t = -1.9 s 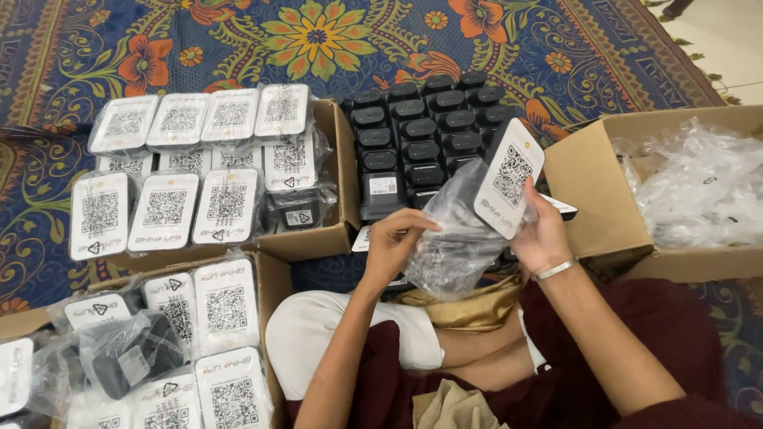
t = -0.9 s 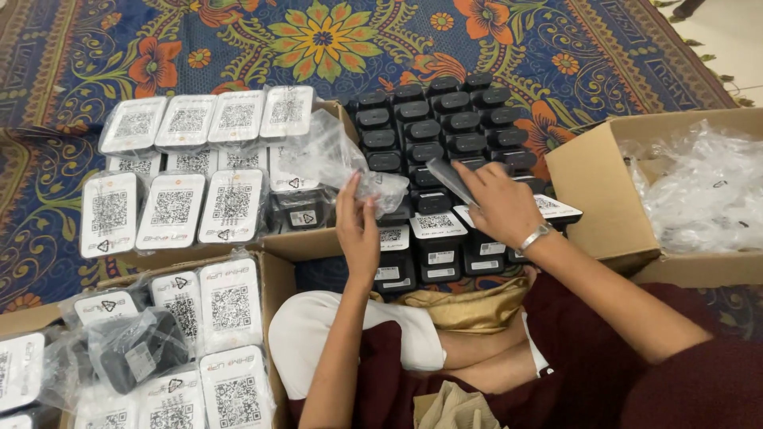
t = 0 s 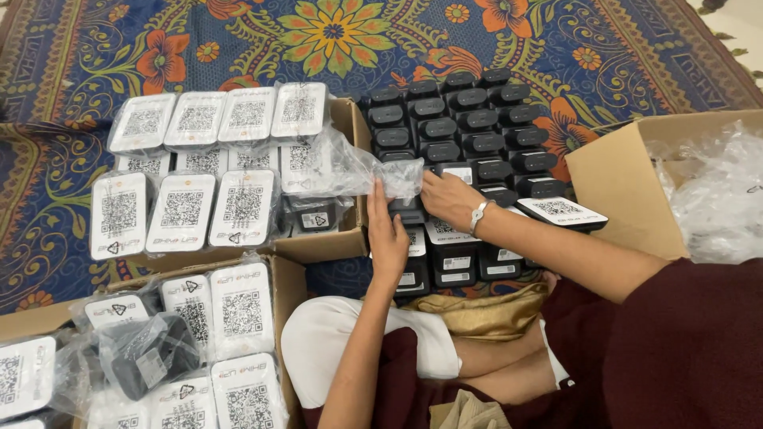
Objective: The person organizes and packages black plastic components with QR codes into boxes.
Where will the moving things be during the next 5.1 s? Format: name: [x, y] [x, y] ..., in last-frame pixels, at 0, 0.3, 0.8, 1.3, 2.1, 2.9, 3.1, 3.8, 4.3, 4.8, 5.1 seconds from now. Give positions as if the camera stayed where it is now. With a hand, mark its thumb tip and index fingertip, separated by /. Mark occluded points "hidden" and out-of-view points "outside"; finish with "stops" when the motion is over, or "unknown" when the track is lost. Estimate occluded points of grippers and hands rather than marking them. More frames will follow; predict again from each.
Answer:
black QR code speaker device: [451, 185] [446, 189] [447, 187] [449, 191] [489, 198] stops
clear plastic bag: [352, 170] [356, 168] [362, 168] [368, 172] [522, 211] [676, 232] [647, 238] hidden hidden hidden hidden
black QR code speaker device: [243, 209] [243, 209] [243, 209] [243, 209] [243, 209] [243, 209] [243, 209] [243, 209] [243, 209] [266, 214] [264, 212]
clear plastic bag: [243, 212] [243, 212] [243, 212] [243, 212] [243, 212] [243, 212] [243, 212] [243, 212] [243, 212] [267, 217] [265, 214]
left hand: [395, 218]/[378, 178] [399, 220]/[377, 177] [398, 219]/[382, 177] [399, 224]/[387, 180] [498, 289]/[513, 272] [689, 222]/[674, 224] [647, 220]/[612, 224] [617, 235]/[613, 226] [472, 197]/[481, 172] [295, 212]/[256, 190] [291, 228]/[258, 189]
right hand: [438, 202]/[434, 195] [450, 213]/[430, 168] [471, 207]/[443, 155] [473, 216]/[443, 158] [510, 283]/[532, 241] [632, 229]/[663, 221] [643, 241]/[678, 226] [618, 254]/[654, 214] [553, 267]/[559, 246] [437, 311]/[433, 289] [449, 306]/[442, 283]

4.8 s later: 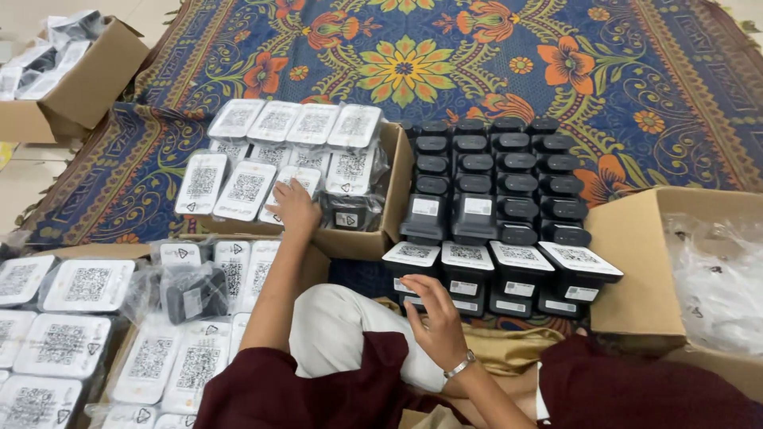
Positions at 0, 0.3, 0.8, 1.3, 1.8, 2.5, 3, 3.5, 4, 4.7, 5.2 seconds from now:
black QR code speaker device: [292, 194] [291, 192] [311, 190] [529, 241] [553, 307] [553, 305] [533, 306] [527, 305] [558, 285] [620, 235] [534, 261]
clear plastic bag: [292, 197] [291, 195] [311, 193] [532, 233] [570, 287] [568, 290] [555, 302] [536, 308] [560, 296] [522, 237] [534, 220]
left hand: [319, 200]/[291, 174] [314, 213]/[293, 174] [331, 214]/[305, 180] [472, 260]/[482, 251] [482, 309]/[510, 303] [480, 302]/[498, 301] [472, 296]/[486, 299] [483, 289]/[502, 293] [505, 286]/[532, 293] [457, 263]/[442, 218] [466, 259]/[533, 270]
right hand: [407, 301]/[405, 279] [421, 301]/[418, 278] [485, 275]/[484, 251] [557, 266]/[569, 221] [617, 241]/[608, 237] [591, 260]/[615, 216] [619, 272]/[599, 261] [543, 286]/[547, 268] [569, 252]/[575, 237] [641, 224]/[679, 239] [568, 232]/[585, 240]

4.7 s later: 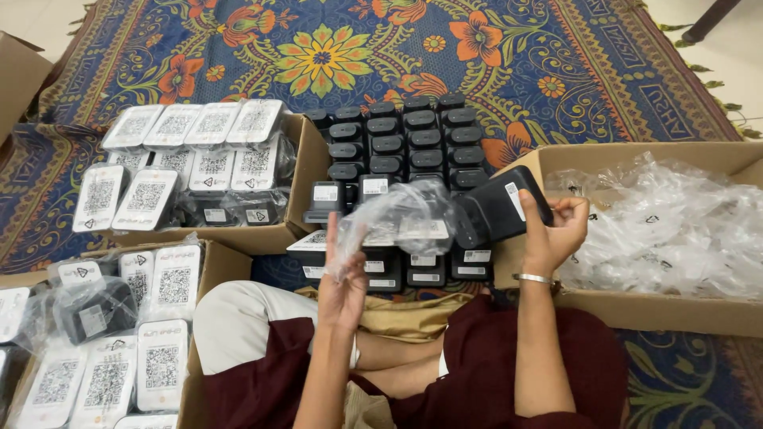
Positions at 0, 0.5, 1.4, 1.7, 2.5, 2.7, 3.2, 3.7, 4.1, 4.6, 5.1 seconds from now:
black QR code speaker device: [501, 209] [423, 243] [374, 234] [415, 194] [419, 200] [420, 200] [417, 199] stops
clear plastic bag: [391, 223] [404, 205] [342, 217] [360, 234] [354, 227] [355, 231] [362, 231] [405, 255] [561, 181] [558, 221] hidden
left hand: [347, 256]/[332, 214] [362, 250]/[431, 252] [332, 249]/[375, 230] [332, 251]/[365, 229] [327, 250]/[351, 229] [330, 250]/[354, 230] [343, 249]/[367, 231] [383, 250]/[401, 242] [523, 248]/[524, 218] [551, 262]/[542, 254] [461, 280]/[470, 262]
right hand: [524, 195]/[558, 205] [460, 212]/[477, 217] [390, 254]/[393, 222] [428, 196]/[431, 178] [425, 188]/[425, 173] [424, 189]/[424, 173] [420, 190]/[431, 170] [413, 267]/[393, 237] [559, 197]/[574, 182] [560, 226]/[565, 216] [460, 207]/[464, 188]

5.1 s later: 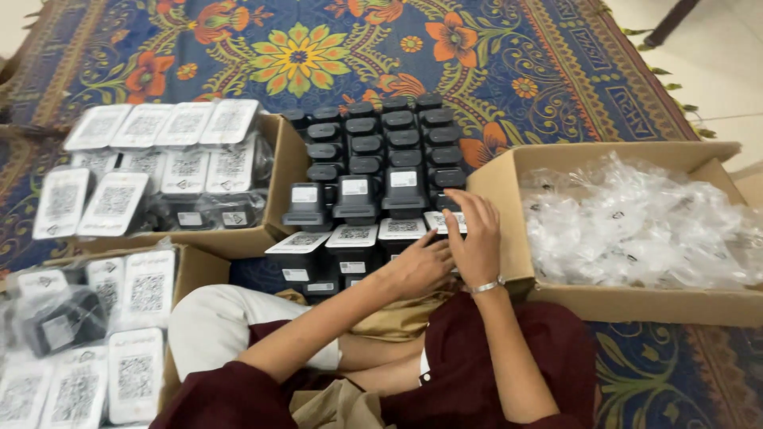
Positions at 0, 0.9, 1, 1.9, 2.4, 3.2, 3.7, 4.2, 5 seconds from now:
black QR code speaker device: [113, 204] [124, 209] [125, 204] [226, 248] [351, 304] [351, 308] [360, 316] [363, 302] [364, 317]
clear plastic bag: [113, 207] [124, 211] [125, 207] [222, 240] [352, 291] [348, 312] [355, 315] [362, 302] [361, 320]
left hand: [447, 280]/[455, 262] [182, 207]/[143, 193] [177, 212]/[136, 194] [249, 260]/[270, 256] [368, 309]/[389, 287] [349, 295]/[373, 303] [374, 293]/[396, 302] [357, 290]/[377, 294] [363, 302]/[386, 311]
right hand: [447, 210]/[451, 192] [236, 249]/[230, 216] [254, 256]/[246, 227] [303, 279]/[295, 257] [395, 282]/[408, 232] [406, 297]/[405, 275] [403, 297]/[406, 253] [462, 264]/[462, 242] [408, 299]/[407, 287]

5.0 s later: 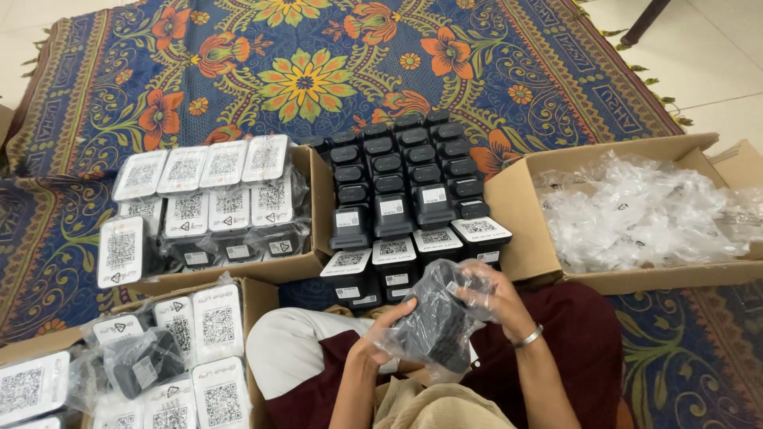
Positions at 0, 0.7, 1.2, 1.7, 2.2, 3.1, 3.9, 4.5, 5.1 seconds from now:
black QR code speaker device: [439, 315] [465, 266] [471, 261] [509, 257] [449, 291] [466, 264] [466, 184] [461, 198] [465, 192]
clear plastic bag: [436, 317] [449, 293] [431, 278] [378, 283] [434, 333] [431, 235] [445, 277] [458, 288] [444, 270]
left hand: [411, 302]/[429, 308] [403, 276]/[413, 259] [389, 273]/[400, 260] [342, 271]/[337, 257] [406, 280]/[428, 283] [448, 268]/[458, 260] [431, 275]/[451, 270] [441, 282]/[458, 280] [430, 273]/[445, 269]
right hand: [457, 295]/[453, 284] [507, 257]/[502, 251] [509, 255]/[510, 260] [537, 253]/[542, 256] [484, 258]/[484, 258] [461, 284]/[505, 253] [456, 184]/[478, 160] [447, 201]/[469, 175] [447, 271]/[459, 225]

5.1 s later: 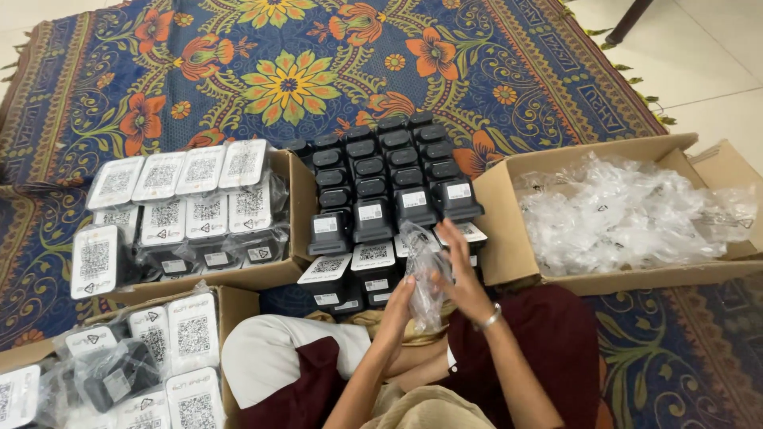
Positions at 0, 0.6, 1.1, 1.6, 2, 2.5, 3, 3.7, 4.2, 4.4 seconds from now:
clear plastic bag: [426, 274] [523, 248] hidden hidden hidden hidden hidden hidden hidden hidden
bagged QR code speaker device: [97, 260] [97, 260] [97, 260] [97, 260] [97, 260] [82, 247] [109, 222] [374, 281] [364, 290] [368, 286]
left hand: [412, 278]/[428, 273] [483, 276]/[494, 265] [414, 256]/[422, 243] [257, 266]/[265, 247] [219, 255]/[208, 243] [140, 227]/[78, 223] [174, 220]/[108, 194] [357, 252]/[375, 252] [340, 266]/[362, 262] [348, 260]/[383, 256]
right hand: [428, 276]/[440, 229] [512, 243]/[510, 239] [512, 251]/[510, 237] [318, 273]/[306, 249] [252, 266]/[230, 244] [271, 283]/[249, 249] [265, 285]/[252, 252] [440, 290]/[438, 266] [391, 284]/[389, 277] [397, 284]/[397, 282]

